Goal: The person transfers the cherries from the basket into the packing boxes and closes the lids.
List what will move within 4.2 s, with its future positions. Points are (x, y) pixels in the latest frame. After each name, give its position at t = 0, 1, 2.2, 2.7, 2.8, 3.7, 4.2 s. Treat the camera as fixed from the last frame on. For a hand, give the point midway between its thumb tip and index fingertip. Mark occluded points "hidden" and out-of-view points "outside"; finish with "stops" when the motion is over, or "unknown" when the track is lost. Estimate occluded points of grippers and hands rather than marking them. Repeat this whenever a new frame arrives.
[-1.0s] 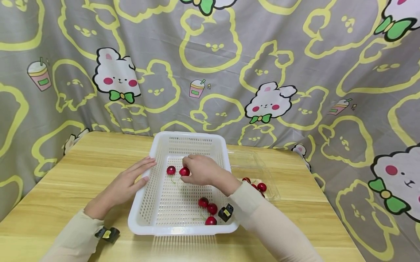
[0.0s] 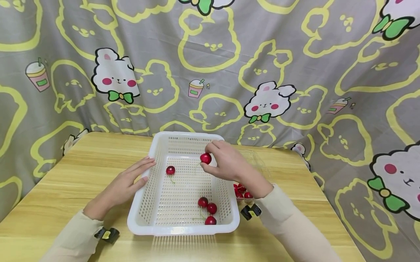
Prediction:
red cherry: (205, 158) (245, 165) hidden hidden hidden (257, 179) (257, 179)
right hand: (205, 161) (244, 168) (258, 174) (239, 170) (235, 170) (193, 169) (185, 186)

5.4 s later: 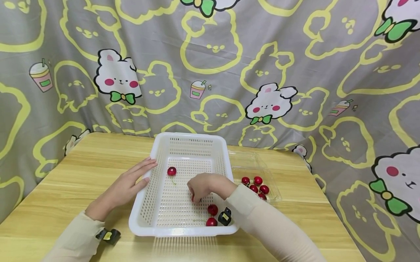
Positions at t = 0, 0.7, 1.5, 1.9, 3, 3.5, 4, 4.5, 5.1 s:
red cherry: hidden (190, 193) (177, 182) (174, 174) (210, 152) (237, 157) (250, 165) (243, 175) (238, 179)
right hand: (196, 201) (190, 197) (175, 186) (173, 178) (209, 156) (236, 160) (249, 168) (242, 177) (239, 174)

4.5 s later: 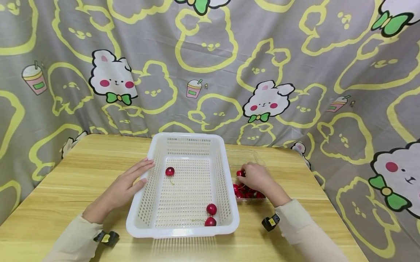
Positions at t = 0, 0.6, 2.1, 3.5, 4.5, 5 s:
red cherry: (211, 209) (211, 209) (211, 209) (203, 191) (214, 177) (237, 171)
right hand: (241, 176) (237, 173) (201, 203) (203, 196) (213, 180) (236, 174)

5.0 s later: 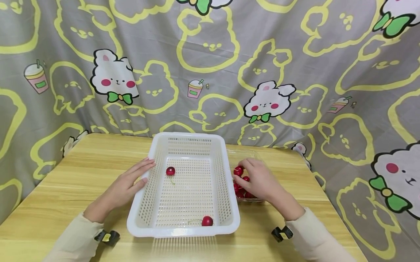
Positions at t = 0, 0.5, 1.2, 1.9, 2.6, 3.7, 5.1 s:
red cherry: (238, 171) (259, 174) (259, 179) (259, 177) hidden (259, 178) (259, 178)
red cherry: (207, 221) (207, 221) (207, 221) (207, 221) (207, 221) (207, 221) (195, 210)
right hand: (237, 175) (258, 177) (259, 182) (257, 179) (228, 176) (194, 210) (197, 213)

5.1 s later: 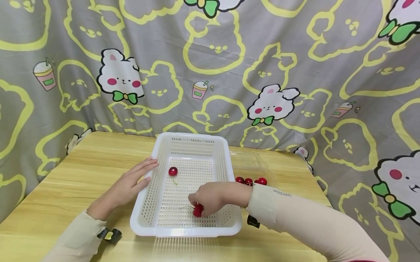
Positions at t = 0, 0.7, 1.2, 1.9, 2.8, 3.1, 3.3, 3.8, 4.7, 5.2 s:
red cherry: (198, 210) (202, 190) (215, 181) (240, 178) (266, 190) stops
right hand: (200, 213) (203, 193) (215, 186) (240, 182) (262, 194) (260, 193) (258, 188) (240, 176) (194, 154) (174, 149)

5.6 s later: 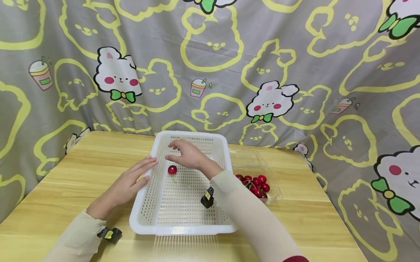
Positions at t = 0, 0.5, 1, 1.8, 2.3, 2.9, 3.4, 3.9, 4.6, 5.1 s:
dark red cherry: (173, 170) (173, 170) (173, 169) (174, 171) (174, 166) (176, 155) (189, 143) (215, 141) (242, 156) (249, 167)
right hand: (166, 152) (163, 161) (165, 169) (171, 175) (172, 170) (174, 157) (187, 145) (213, 143) (241, 157) (248, 169)

